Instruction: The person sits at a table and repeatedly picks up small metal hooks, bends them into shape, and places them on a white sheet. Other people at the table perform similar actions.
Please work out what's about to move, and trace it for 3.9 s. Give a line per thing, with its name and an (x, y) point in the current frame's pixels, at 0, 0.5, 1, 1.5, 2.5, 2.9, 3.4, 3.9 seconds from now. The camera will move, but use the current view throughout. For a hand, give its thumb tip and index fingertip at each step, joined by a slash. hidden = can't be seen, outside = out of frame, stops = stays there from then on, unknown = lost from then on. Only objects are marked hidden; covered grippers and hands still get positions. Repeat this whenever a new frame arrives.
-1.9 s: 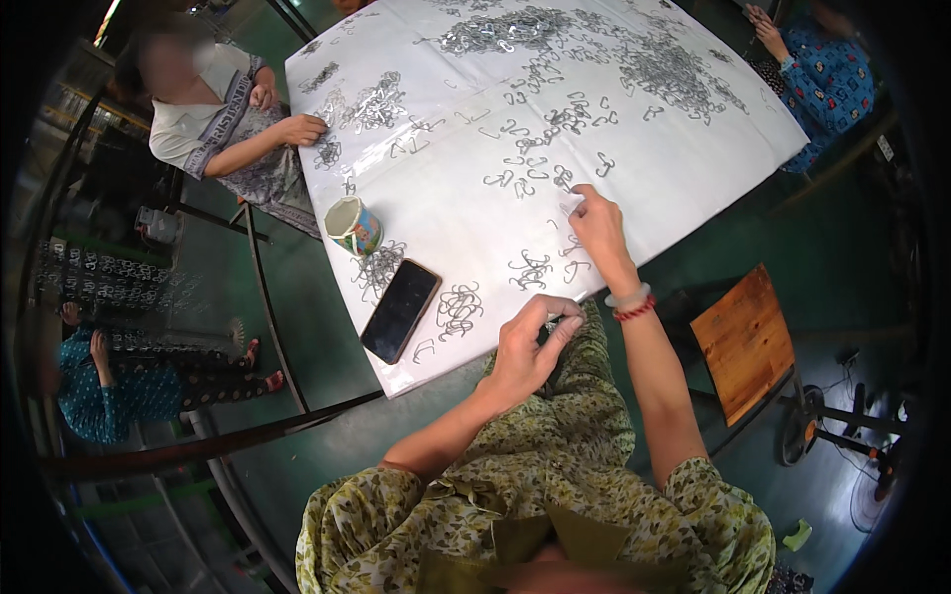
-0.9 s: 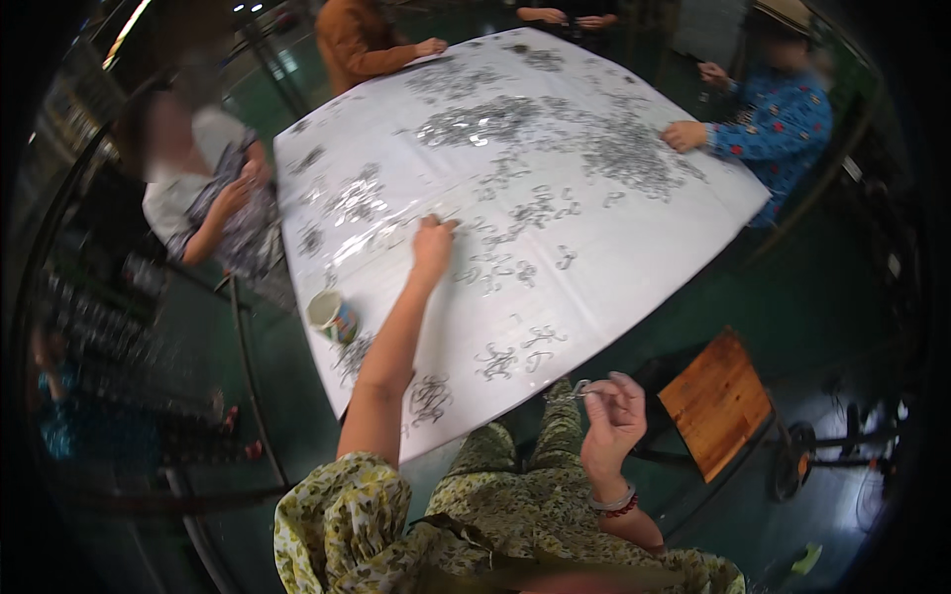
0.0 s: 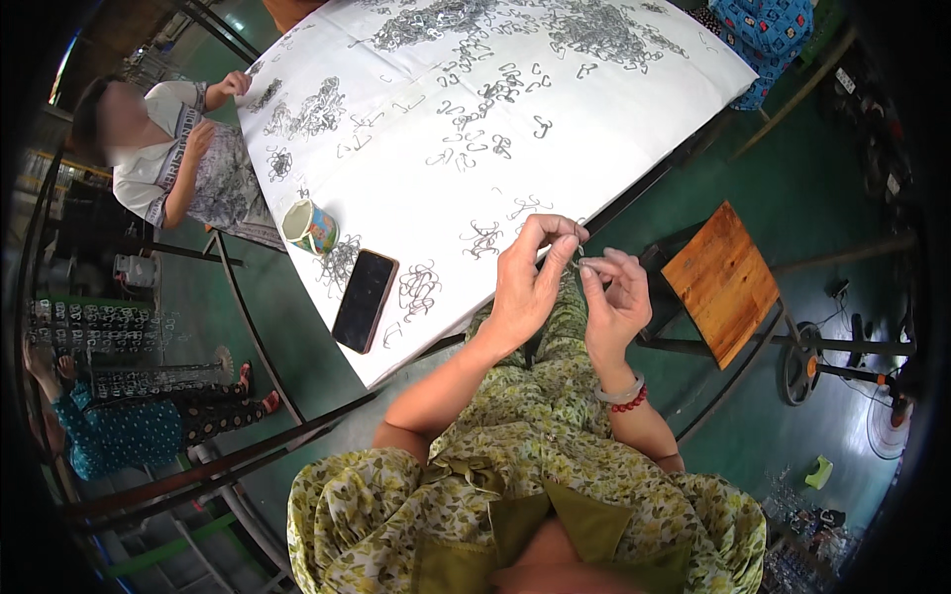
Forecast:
chain of linked metal hooks: (580, 258) (593, 252) (607, 247) (620, 241) (635, 228) (638, 254) (635, 232) (636, 237)
small metal hook: hidden (537, 135) (582, 190) (632, 234) hidden hidden hidden hidden
left hand: (572, 240)/(568, 234) (549, 271)/(548, 267) (568, 254)/(563, 249) (598, 226)/(595, 200) (548, 67)/(545, 67) (561, 68)/(558, 65) (588, 108)/(589, 100) (632, 225)/(632, 218)
right hand: (584, 271)/(605, 250) (533, 143)/(543, 139) (591, 197)/(595, 193) (633, 236)/(640, 233) (657, 235)/(664, 233) (653, 258)/(660, 254) (651, 240)/(656, 239) (638, 237)/(640, 234)

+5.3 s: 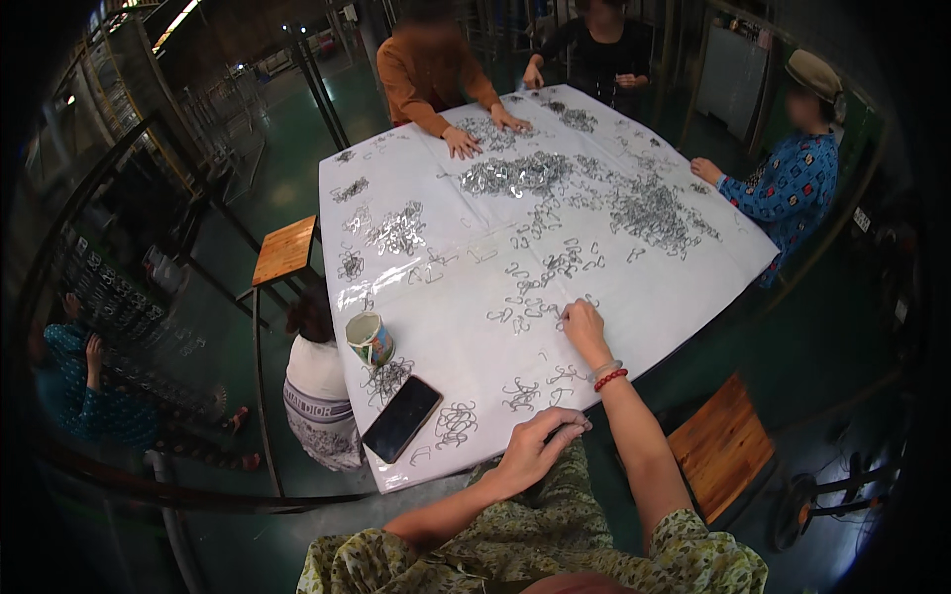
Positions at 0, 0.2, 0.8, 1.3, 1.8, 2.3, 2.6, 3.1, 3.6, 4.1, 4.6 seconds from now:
small metal hook: (594, 300) (594, 300) (594, 300) (594, 300) (594, 300) (594, 300) (594, 300) (594, 300) (590, 309) (624, 393) hidden
left hand: (576, 429)/(579, 423) (578, 430)/(581, 422) (595, 422)/(593, 414) (537, 322)/(537, 309) (494, 265)/(491, 262) (622, 402)/(624, 399) (615, 399)/(617, 391) (597, 419)/(601, 414) (590, 419)/(591, 414) (613, 413)/(610, 400) (490, 283)/(478, 283)
right hand: (568, 318)/(567, 316) (573, 319)/(575, 316) (617, 397)/(618, 356) (629, 410)/(632, 402) (630, 412)/(631, 401) (632, 405)/(631, 396) (623, 405)/(623, 397) (626, 335)/(622, 330) (599, 318)/(601, 317) (632, 400)/(637, 400) (625, 424)/(632, 422)

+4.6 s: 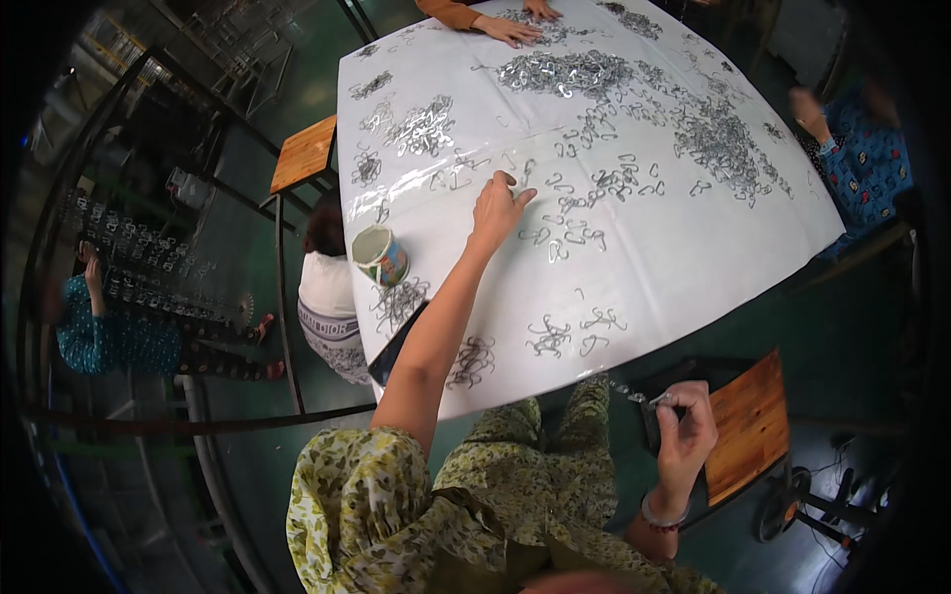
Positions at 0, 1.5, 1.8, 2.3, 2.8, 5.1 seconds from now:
chain of linked metal hooks: (633, 394) (636, 404) (659, 387) (720, 404) outside hidden
left hand: (527, 193)/(514, 191) (512, 209)/(512, 208) (659, 367)/(663, 359) (721, 389)/(729, 380) (748, 494)/(781, 469) (518, 268)/(507, 254)
right hand: (659, 404)/(668, 404) (660, 413)/(671, 413) (674, 389)/(676, 388) (705, 408)/(738, 404) (771, 578)/(787, 582) unknown

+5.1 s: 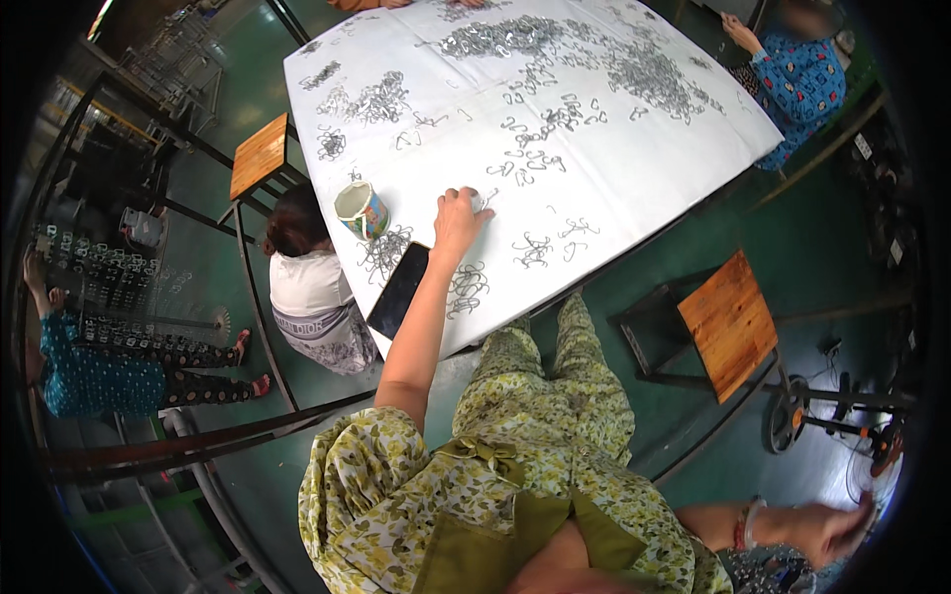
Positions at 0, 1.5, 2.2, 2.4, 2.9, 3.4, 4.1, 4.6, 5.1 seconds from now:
small bunch of shiny metal hooks: hidden (635, 277) (632, 277) (630, 268) (628, 273) (630, 278) (633, 276) (630, 280) (594, 254)
left hand: (483, 208)/(469, 198) (613, 287)/(615, 278) (608, 289)/(608, 281) (609, 283)/(607, 276) (608, 286)/(608, 281) (610, 288)/(608, 291) (618, 287)/(611, 296) (614, 293)/(608, 297) (579, 275)/(577, 268)

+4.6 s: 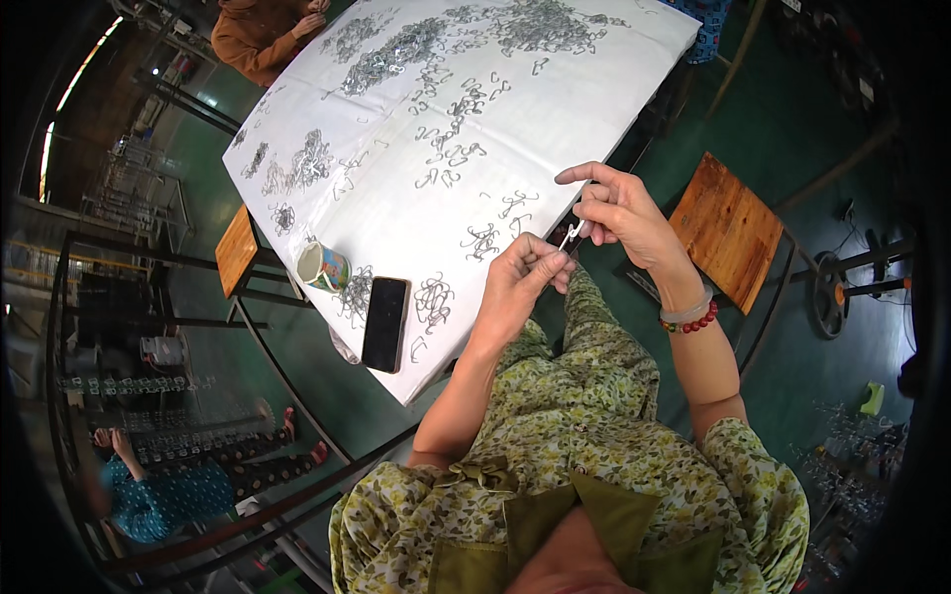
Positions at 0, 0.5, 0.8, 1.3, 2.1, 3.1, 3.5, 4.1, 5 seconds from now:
small bunch of shiny metal hooks: (572, 233) (523, 223) (541, 224) (546, 237) (551, 248) (570, 249) (570, 252) (574, 247) (565, 227)
left hand: (560, 252)/(558, 259) (519, 249)/(516, 243) (531, 249)/(529, 245) (544, 264)/(543, 261) (550, 274)/(547, 272) (566, 271)/(567, 269) (567, 275)/(567, 271) (567, 271)/(564, 265) (546, 251)/(543, 256)
right hand: (580, 208)/(559, 183) (524, 194)/(518, 188) (545, 196)/(539, 191) (546, 207)/(545, 203) (553, 220)/(547, 212) (569, 222)/(571, 222) (564, 233)/(567, 232) (582, 230)/(577, 215) (573, 201)/(564, 165)

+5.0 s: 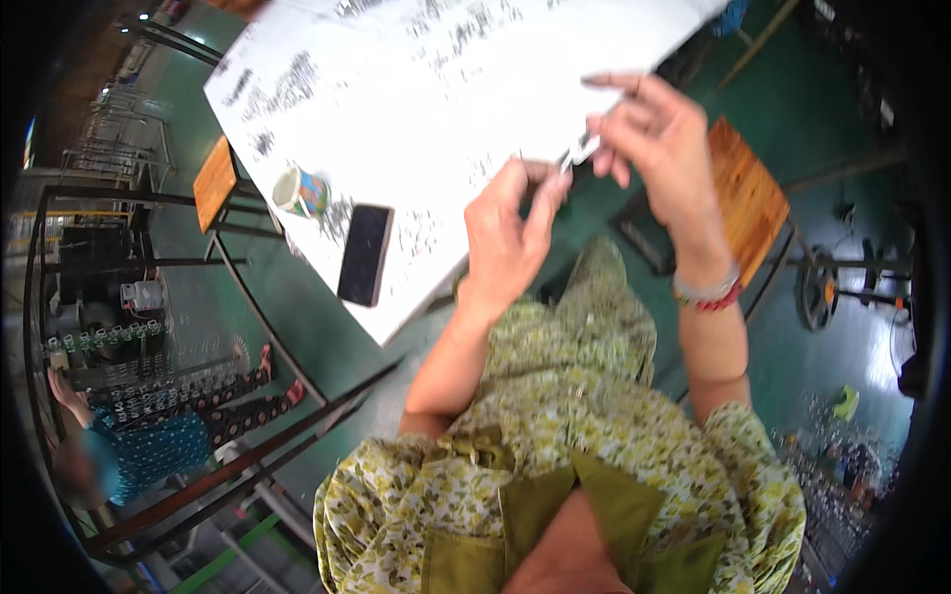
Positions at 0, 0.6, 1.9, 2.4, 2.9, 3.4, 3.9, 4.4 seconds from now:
small bunch of shiny metal hooks: (578, 153) (557, 174) (560, 164) (565, 174) (563, 181) (561, 185) (566, 179) (546, 179)
left hand: (554, 178)/(549, 184) (546, 195)/(539, 201) (562, 191)/(553, 182) (556, 196)/(542, 197) (557, 207)/(541, 211) (554, 213)/(546, 200) (559, 209)/(552, 200) (536, 199)/(524, 201)
right hand: (592, 124)/(583, 85) (571, 151)/(551, 112) (553, 140)/(552, 135) (562, 147)/(558, 134) (556, 158)/(551, 121) (563, 160)/(558, 159) (565, 150)/(574, 153) (561, 157)/(559, 152)

